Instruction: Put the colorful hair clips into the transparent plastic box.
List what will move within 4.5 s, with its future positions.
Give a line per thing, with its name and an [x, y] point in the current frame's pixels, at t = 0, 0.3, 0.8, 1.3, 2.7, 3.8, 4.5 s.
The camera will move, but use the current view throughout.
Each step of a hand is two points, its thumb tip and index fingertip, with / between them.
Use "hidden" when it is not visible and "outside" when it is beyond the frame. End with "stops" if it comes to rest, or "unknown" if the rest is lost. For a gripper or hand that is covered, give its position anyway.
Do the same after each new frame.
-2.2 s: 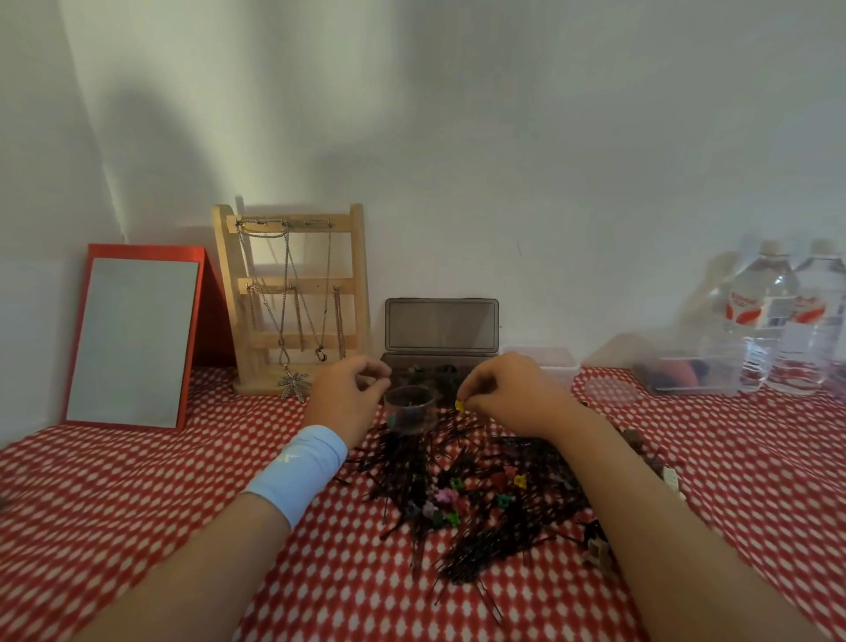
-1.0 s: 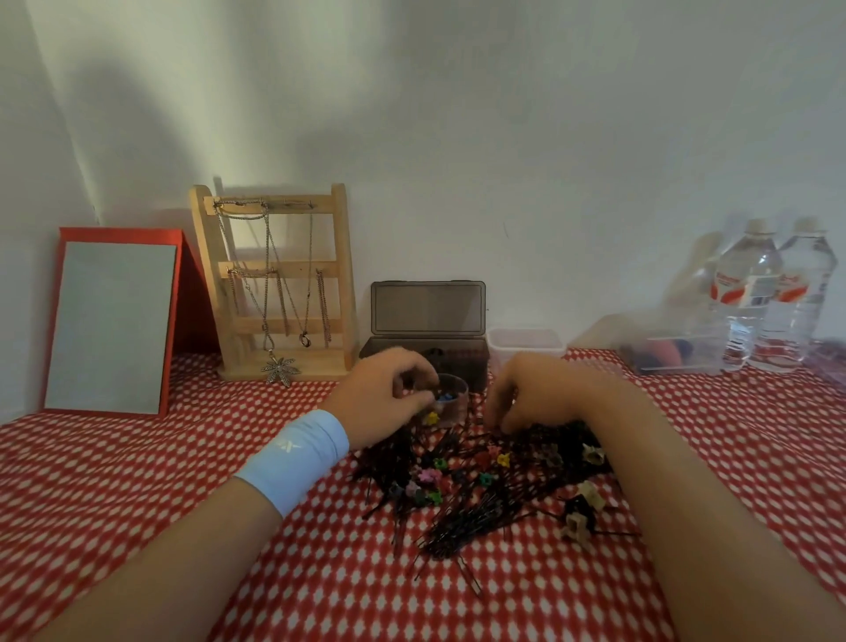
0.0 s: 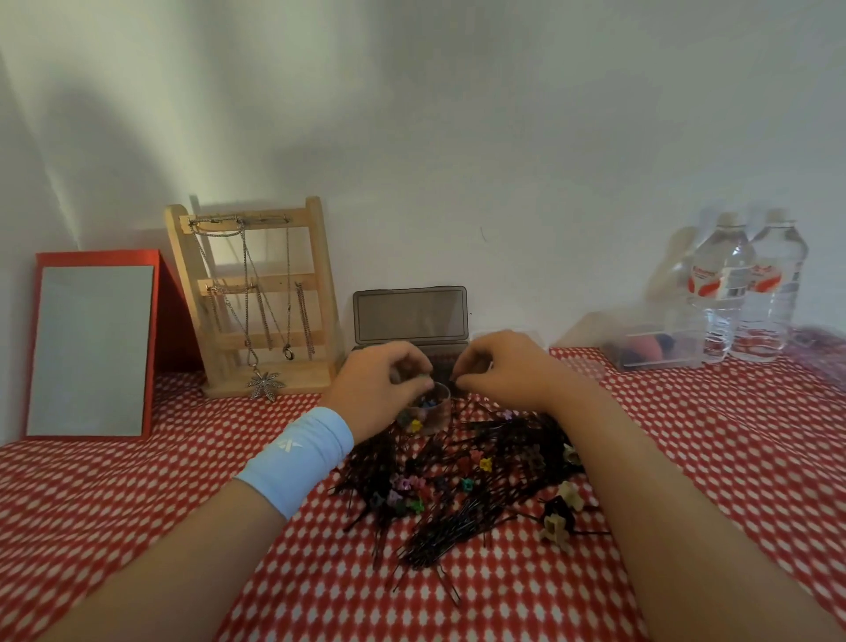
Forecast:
left hand: [430, 379]/[431, 370] [416, 370]/[425, 358] [432, 477]/[440, 477] [421, 427]/[424, 421] [406, 427]/[412, 421] [404, 493]/[413, 482] [406, 483]/[420, 469]
right hand: [456, 377]/[452, 375] [465, 390]/[458, 389] [471, 432]/[453, 430] [466, 450]/[456, 447] [457, 459]/[444, 457] [475, 463]/[463, 453] [461, 480]/[451, 474]

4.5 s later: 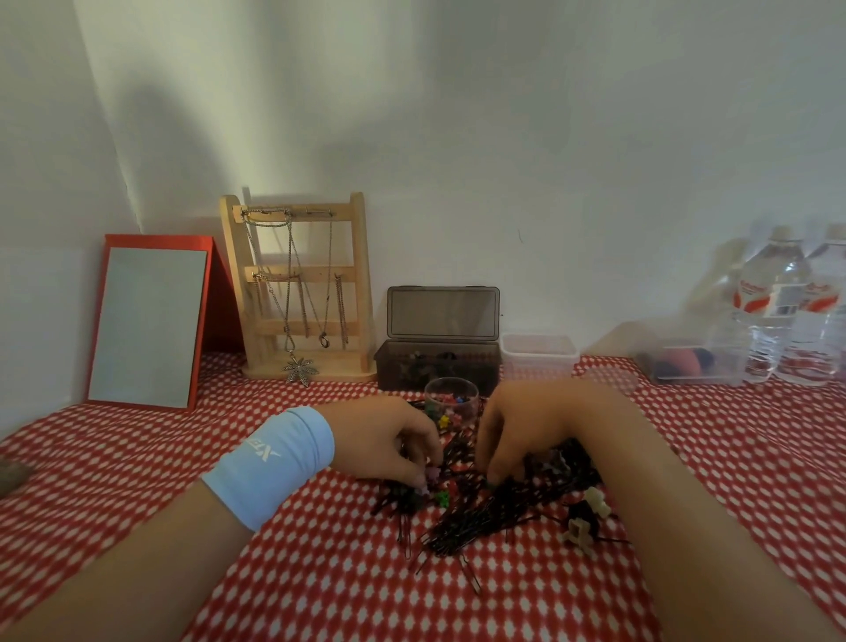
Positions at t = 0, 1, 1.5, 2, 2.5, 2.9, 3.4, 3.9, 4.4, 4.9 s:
small green hair clip: [442, 499] [442, 499] [442, 499] [442, 499] [442, 499] [442, 499] [442, 499] [442, 499] [442, 499] [418, 519]
left hand: [432, 473]/[446, 462] [443, 380]/[451, 370] [409, 486]/[424, 475] [411, 454]/[419, 451] [417, 473]/[424, 472] [439, 361]/[442, 358] [440, 384]/[451, 367] [438, 478]/[442, 478] [422, 448]/[424, 442] [431, 506]/[440, 503]
right hand: [486, 475]/[476, 470] [464, 385]/[459, 377] [442, 486]/[431, 478] [450, 431]/[433, 427] [436, 451]/[423, 447] [453, 379]/[444, 366] [462, 418]/[447, 418] [447, 440]/[443, 439] [434, 463]/[430, 457] [455, 384]/[449, 365]

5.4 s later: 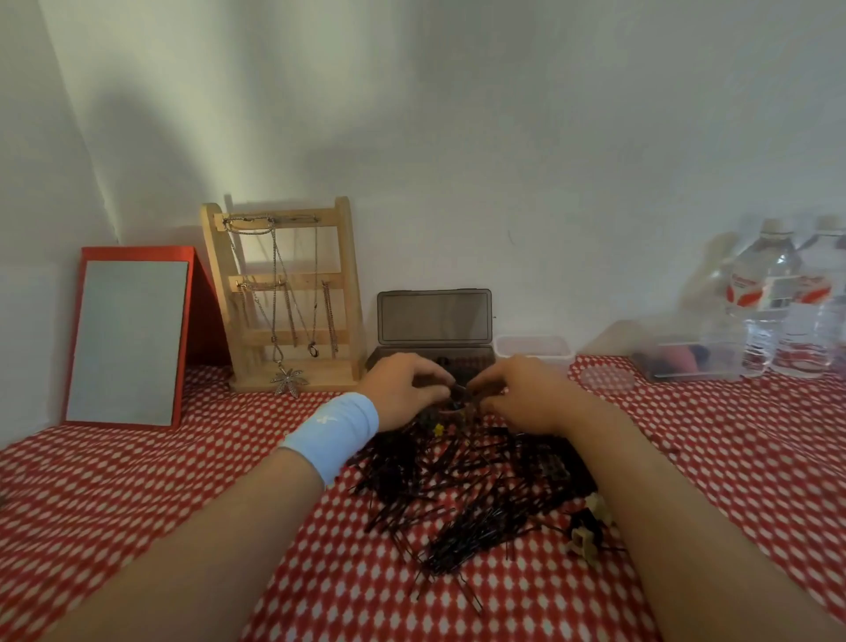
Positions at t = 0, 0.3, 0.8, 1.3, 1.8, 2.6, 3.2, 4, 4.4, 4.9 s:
small round transparent plastic box: [447, 412] [451, 408] [459, 403] [467, 399] [473, 395] stops
left hand: [448, 387]/[455, 379] [460, 423]/[449, 370] [497, 384]/[510, 364] [539, 409]/[545, 409] [464, 375]/[465, 371] [569, 400]/[571, 385] [575, 394]/[589, 396] [592, 409]/[609, 408] [591, 414]/[604, 406] [563, 383]/[572, 375]
right hand: [481, 401]/[465, 385] [546, 386]/[522, 372] [552, 395]/[521, 398] [578, 406]/[556, 396] [554, 378]/[536, 375] [606, 399]/[579, 384] [619, 378]/[586, 364] [626, 398]/[598, 399] [611, 415]/[605, 409] [590, 365]/[578, 369]

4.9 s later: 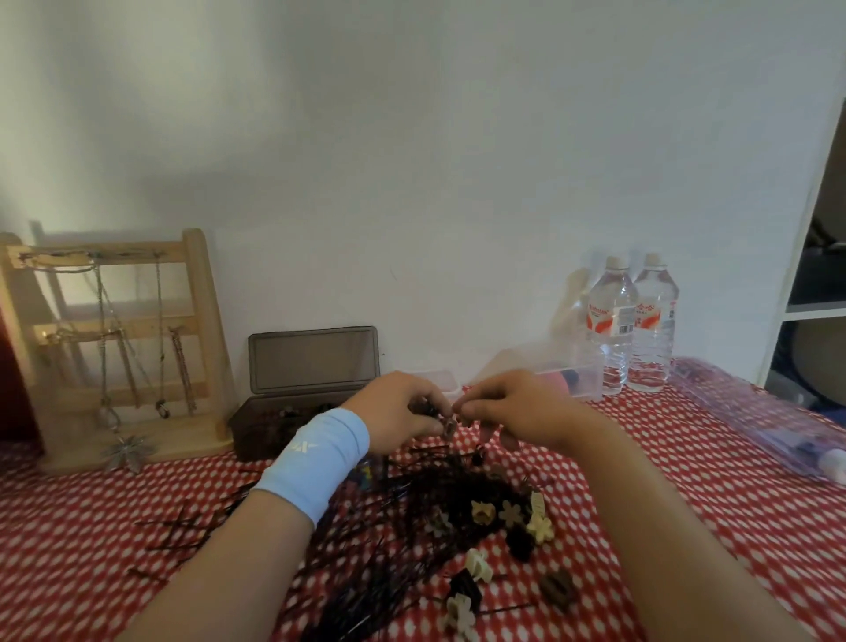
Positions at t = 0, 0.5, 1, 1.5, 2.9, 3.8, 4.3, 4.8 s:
left hand: [443, 425]/[452, 415] [319, 407]/[331, 389] [330, 395]/[349, 376] [494, 465]/[505, 461] [454, 495]/[441, 498] [387, 511]/[420, 528] [346, 414]/[356, 406] [319, 381]/[328, 354]
right hand: [467, 404]/[457, 409] [350, 384]/[345, 375] [427, 401]/[408, 399] [477, 440]/[470, 444] [469, 516]/[457, 502] [431, 493]/[422, 496] [375, 405]/[362, 413] [364, 381]/[343, 361]

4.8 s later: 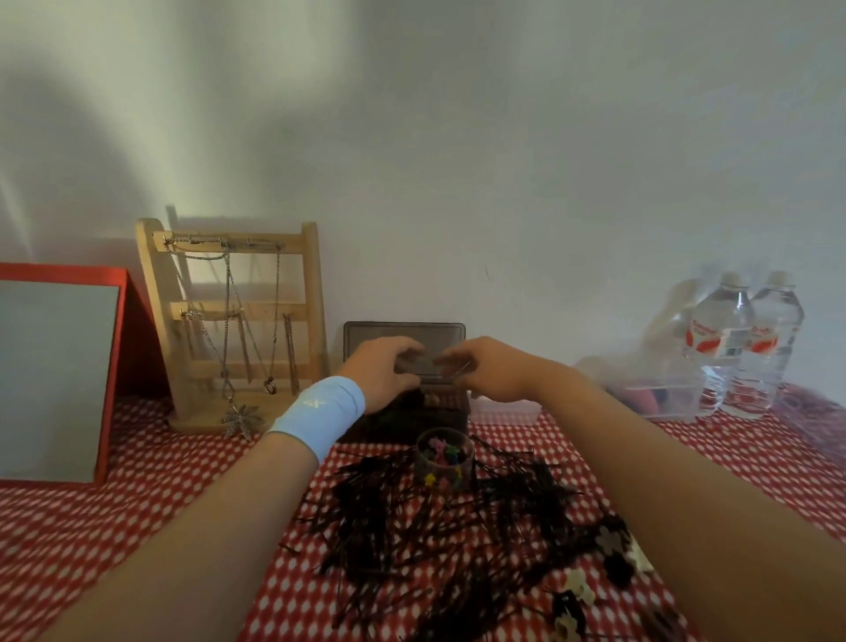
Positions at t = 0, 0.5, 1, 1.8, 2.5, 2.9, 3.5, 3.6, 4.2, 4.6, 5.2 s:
cream flower claw clip: [634, 530] [634, 530] [634, 530] [634, 530] [612, 509] [564, 430] hidden hidden hidden hidden hidden
left hand: [417, 378]/[424, 351] [589, 500]/[587, 489] [609, 534]/[614, 526] [541, 419]/[558, 432] [555, 450]/[572, 444] [511, 412]/[524, 406] [413, 392]/[418, 373] [420, 386]/[429, 368] [591, 519]/[578, 496] [599, 508]/[588, 474] [580, 507]/[587, 501]
right hand: [458, 381]/[436, 358] [610, 512]/[587, 498] [632, 528]/[612, 511] [580, 468]/[571, 455] [621, 519]/[597, 495] [558, 415]/[567, 439] [437, 377]/[438, 378] [455, 380]/[451, 382] [604, 524]/[582, 497] [619, 497]/[604, 482] [623, 469]/[602, 475]

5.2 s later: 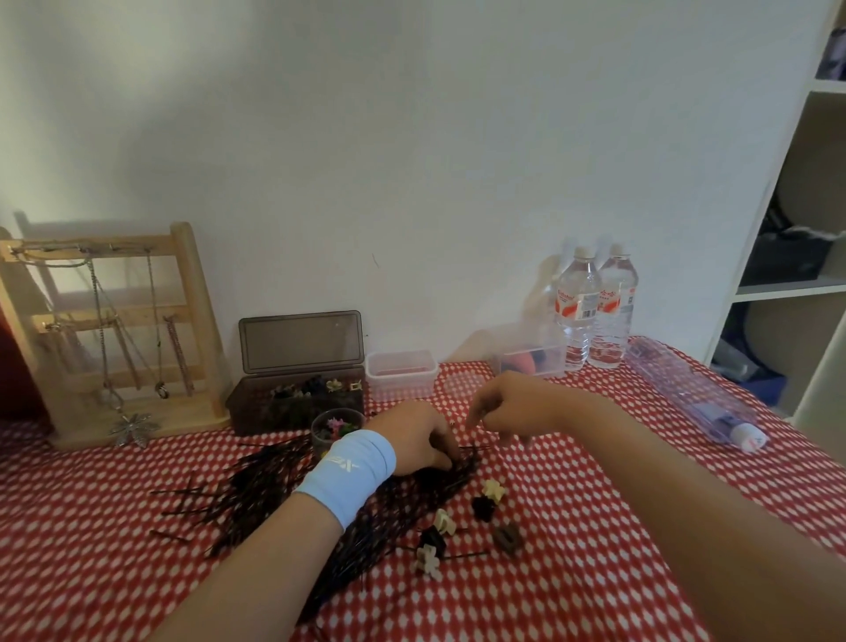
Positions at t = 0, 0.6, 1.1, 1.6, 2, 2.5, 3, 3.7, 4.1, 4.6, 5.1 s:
brown flower claw clip: [508, 537] [508, 537] [508, 537] [508, 537] [508, 537] [508, 537] [508, 537] [451, 485] hidden hidden hidden
beige flower claw clip: [427, 560] [427, 560] [427, 560] [427, 560] [427, 560] [427, 560] [427, 560] [419, 529] hidden hidden hidden
cream flower claw clip: [444, 522] [444, 522] [444, 522] [406, 456] [378, 409] hidden hidden hidden hidden hidden hidden
black flower claw clip: [431, 540] [431, 540] [431, 540] [431, 540] [431, 540] [431, 540] [431, 540] [411, 503] hidden hidden hidden
black flower claw clip: [482, 507] [482, 507] [482, 507] [458, 479] [398, 407] hidden hidden hidden hidden hidden hidden
left hand: [454, 459]/[461, 453] [379, 388]/[407, 400] [466, 479]/[465, 486] [457, 519]/[460, 514] [378, 398]/[385, 398] [295, 371]/[310, 356] [402, 435]/[410, 427] [427, 532]/[436, 503] [361, 388]/[363, 380] [308, 379]/[318, 368] [293, 397]/[294, 369]
right hand: [487, 421]/[470, 428] [442, 400]/[416, 408] [490, 517]/[463, 492] [472, 481]/[452, 463] [399, 417]/[390, 403] [341, 378]/[327, 350] [421, 466]/[418, 461] [454, 470]/[434, 479] [385, 387]/[372, 378] [322, 379]/[311, 376] [312, 387]/[297, 379]

